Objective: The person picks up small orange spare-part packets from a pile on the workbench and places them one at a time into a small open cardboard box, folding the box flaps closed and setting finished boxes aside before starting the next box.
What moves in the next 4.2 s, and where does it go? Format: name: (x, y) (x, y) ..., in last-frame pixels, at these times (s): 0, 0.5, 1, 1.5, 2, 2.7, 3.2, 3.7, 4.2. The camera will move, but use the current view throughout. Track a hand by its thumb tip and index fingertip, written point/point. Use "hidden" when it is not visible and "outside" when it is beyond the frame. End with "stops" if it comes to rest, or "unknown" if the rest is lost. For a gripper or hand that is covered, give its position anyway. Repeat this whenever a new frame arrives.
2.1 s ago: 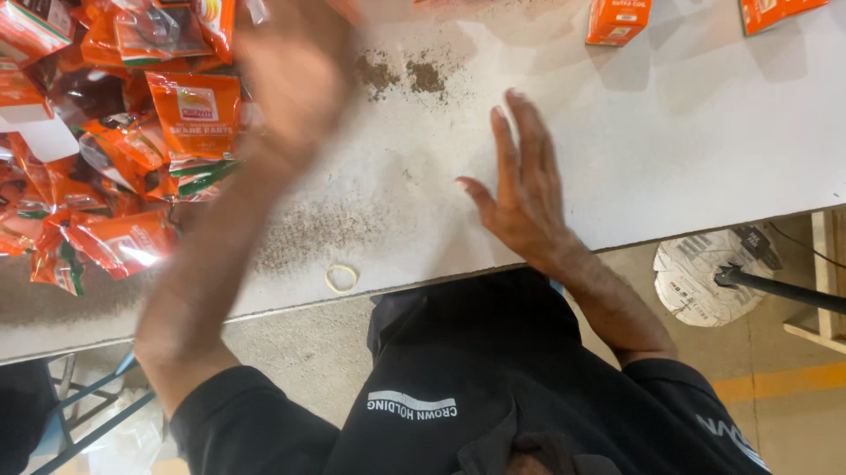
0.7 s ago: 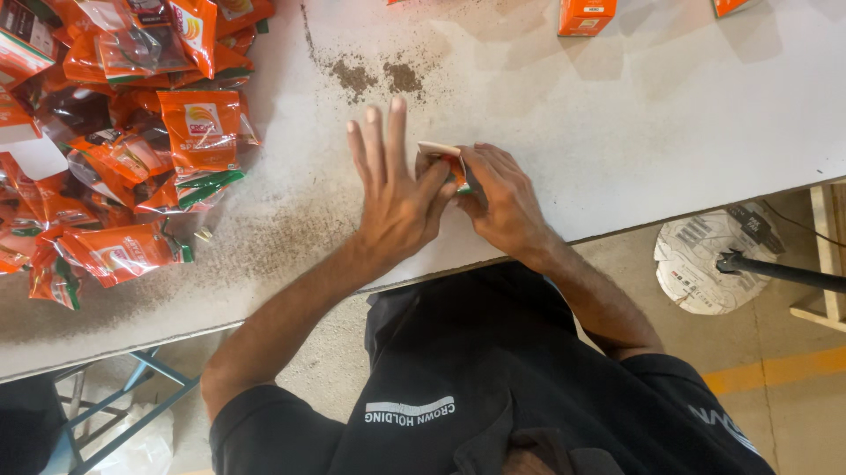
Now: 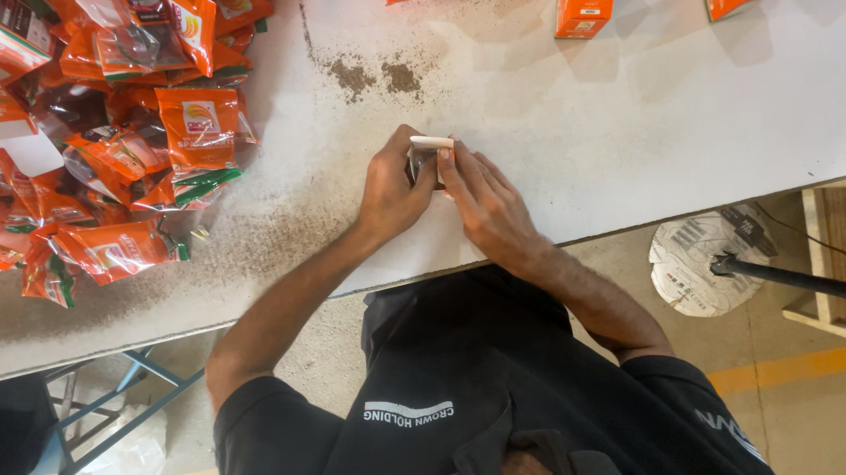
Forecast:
small orange cardboard box: (431, 161) (438, 165) (447, 168) (469, 132) (570, 28) stops
small orange cardboard box: hidden hidden hidden hidden hidden (448, 180) (445, 175) (447, 160) (452, 163)
orange spare-part packet: (200, 128) (200, 128) (200, 128) (200, 128) (200, 128) (313, 131) (449, 182) (447, 167) (436, 162)
left hand: (435, 156)/(432, 149) (432, 159)/(436, 147) (441, 185)/(437, 172) (399, 165)/(403, 112) unknown
right hand: (459, 187)/(450, 149) (457, 186)/(451, 156) (457, 185)/(461, 158) (480, 152)/(487, 99) (438, 179)/(470, 103) (438, 205)/(446, 156) (443, 204)/(448, 159) (451, 199)/(452, 151) (452, 196)/(458, 147)

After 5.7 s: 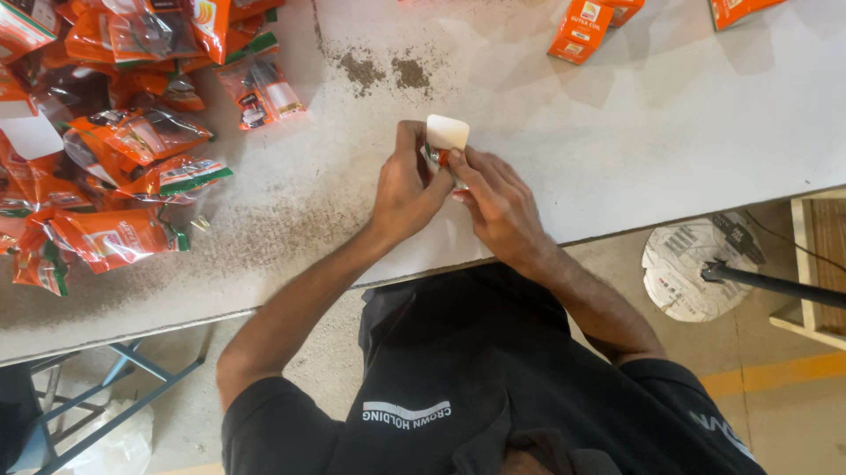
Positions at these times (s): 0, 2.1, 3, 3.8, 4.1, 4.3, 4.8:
small orange cardboard box: (447, 158) (620, 7) stops
small orange cardboard box: hidden (472, 6) (465, 173) (457, 164) (449, 165) (456, 168) (449, 170)
orange spare-part packet: (260, 86) (260, 86) (450, 192) (454, 165) (450, 169) (448, 171) (450, 161)
left hand: (448, 166)/(430, 135) (473, 27)/(492, 18) (469, 201)/(444, 185) (448, 167)/(444, 145) (446, 169)/(441, 156) (449, 160)/(442, 156) (440, 164)/(439, 159)
right hand: (460, 194)/(455, 153) (492, 122)/(548, 39) (458, 195)/(456, 156) (447, 196)/(464, 144) (449, 201)/(462, 144) (449, 196)/(481, 144) (451, 188)/(456, 164)

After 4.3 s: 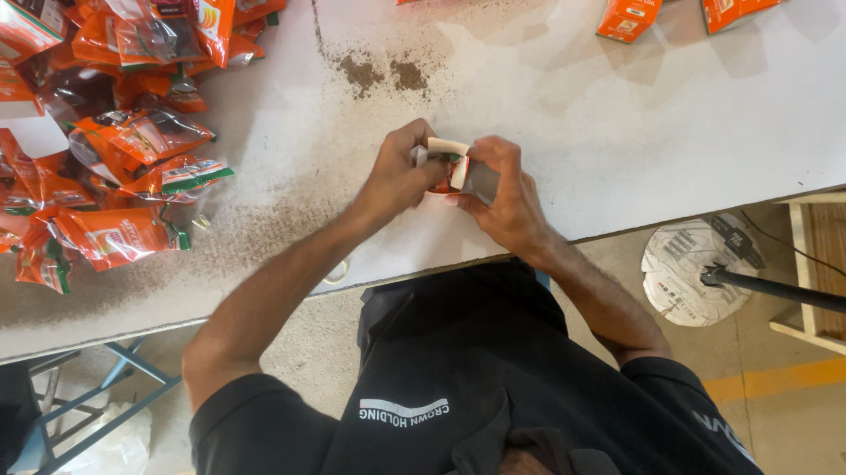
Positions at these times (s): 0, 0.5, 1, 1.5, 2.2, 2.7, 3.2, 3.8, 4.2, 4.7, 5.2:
small orange cardboard box: (453, 169) (446, 170) (452, 177) (448, 173) (629, 15) stops
small orange cardboard box: hidden hidden hidden hidden (361, 124) (422, 185) (445, 184) (436, 178) (431, 182) (420, 167) (432, 169)
orange box with open white flap: (16, 103) (16, 103) (16, 103) (16, 103) (16, 103) (32, 284) (76, 334) stops
orange spare-part packet: (181, 178) (181, 178) (181, 178) (181, 178) (181, 178) (209, 168) (372, 174) (422, 174) (426, 184) (423, 169) hidden
left hand: (447, 162)/(440, 158) (438, 165)/(438, 161) (449, 207)/(454, 171) (453, 208)/(441, 200) (316, 134)/(332, 112) (229, 184)/(218, 149) (373, 196)/(379, 162) (437, 193)/(421, 190) (412, 193)/(420, 174) (415, 159)/(422, 156) (420, 167)/(424, 161)
right hand: (446, 197)/(479, 145) (449, 189)/(454, 165) (458, 194)/(479, 166) (457, 193)/(475, 152) (426, 200)/(431, 123) (429, 207)/(428, 156) (434, 217)/(446, 167) (430, 215)/(441, 165) (426, 216)/(436, 167) (432, 199)/(453, 151) (447, 197)/(436, 161)

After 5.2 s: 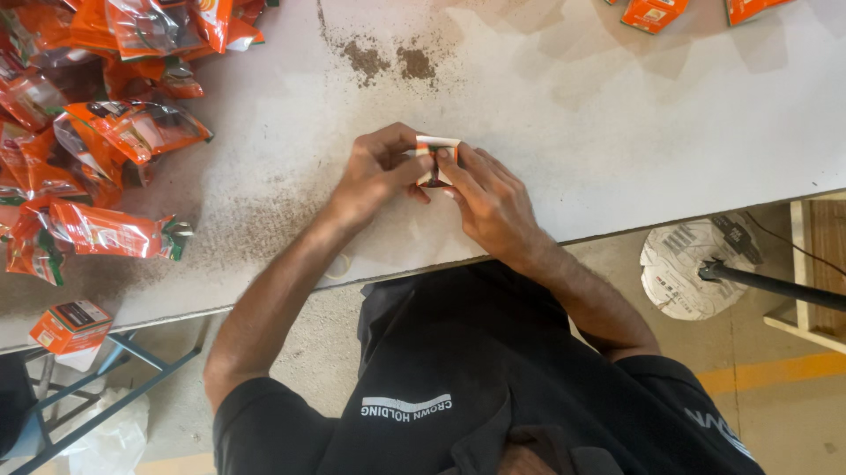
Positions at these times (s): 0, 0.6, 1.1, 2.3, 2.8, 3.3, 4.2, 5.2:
small orange cardboard box: (438, 162) (436, 168) (444, 170) (581, 37) (625, 14) stops
small orange cardboard box: hidden hidden hidden hidden (431, 173) (473, 160) (433, 196) (437, 181)
orange spare-part packet: hidden hidden hidden hidden hidden hidden (280, 101) (441, 185)
orange spare-part packet: hidden hidden hidden hidden hidden hidden (445, 93) (475, 1)
left hand: (425, 159)/(429, 153) (423, 158)/(433, 153) (437, 187)/(439, 169) unknown
right hand: (452, 190)/(442, 154) (451, 189)/(442, 161) (458, 184)/(468, 166) (527, 114)/(611, 35) (446, 191)/(443, 124) (464, 185)/(477, 133) (433, 215)/(430, 159) (444, 211)/(443, 163)

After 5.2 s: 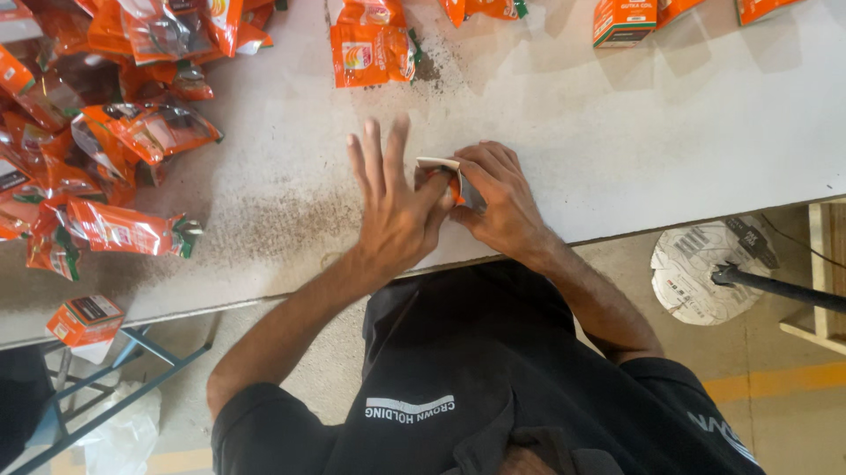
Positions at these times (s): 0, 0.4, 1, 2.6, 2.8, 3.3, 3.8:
small orange cardboard box: (443, 182) (439, 182) (440, 181) outside stops
small orange cardboard box: hidden hidden hidden (352, 7) (464, 158) (462, 169) (449, 169)
orange spare-part packet: (374, 55) (374, 55) (374, 55) (374, 55) (374, 55) (410, 139) (448, 166)
left hand: (452, 192)/(449, 169) (432, 184)/(406, 142) (427, 177)/(435, 168) (401, 84)/(402, 50) (426, 139)/(435, 115) (405, 162)/(402, 133) (449, 182)/(441, 164)
right hand: (450, 212)/(449, 164) (443, 211)/(453, 158) (451, 203)/(447, 171) (447, 189)/(491, 113) (458, 188)/(480, 125) (454, 194)/(469, 148) (452, 200)/(457, 153)

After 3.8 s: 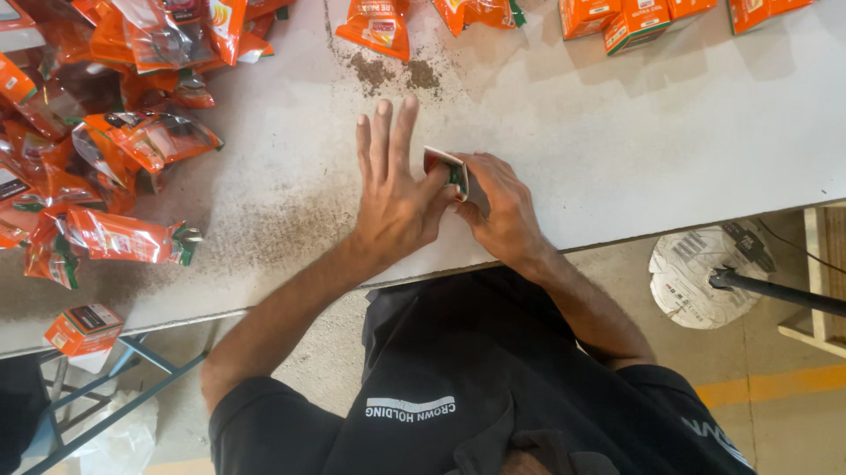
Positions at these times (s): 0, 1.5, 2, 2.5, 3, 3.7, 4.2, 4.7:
small orange cardboard box: (448, 175) (456, 174) (571, 57) (597, 42) stops
orange spare-part packet: (375, 28) (375, 28) (375, 28) (375, 28) (396, 27) (454, 189) (452, 174) hidden
right hand: (451, 206)/(456, 159) (455, 191)/(476, 162) (495, 142)/(563, 80) (450, 187)/(497, 110) (459, 197)/(471, 147) (450, 204)/(468, 169) (445, 206)/(470, 158) (454, 197)/(457, 166)

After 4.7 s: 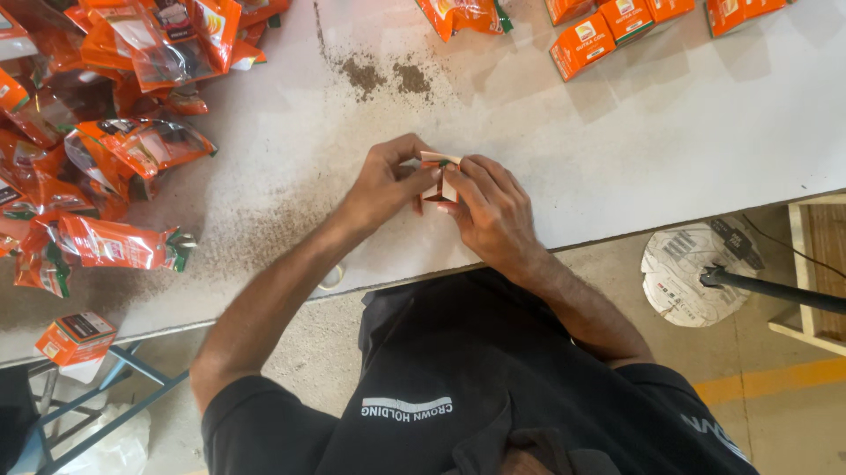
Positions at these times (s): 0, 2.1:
small orange cardboard box: (440, 179) outside
left hand: (432, 168)/(439, 166) outside
right hand: (447, 199)/(449, 168) (532, 125)/(495, 90)

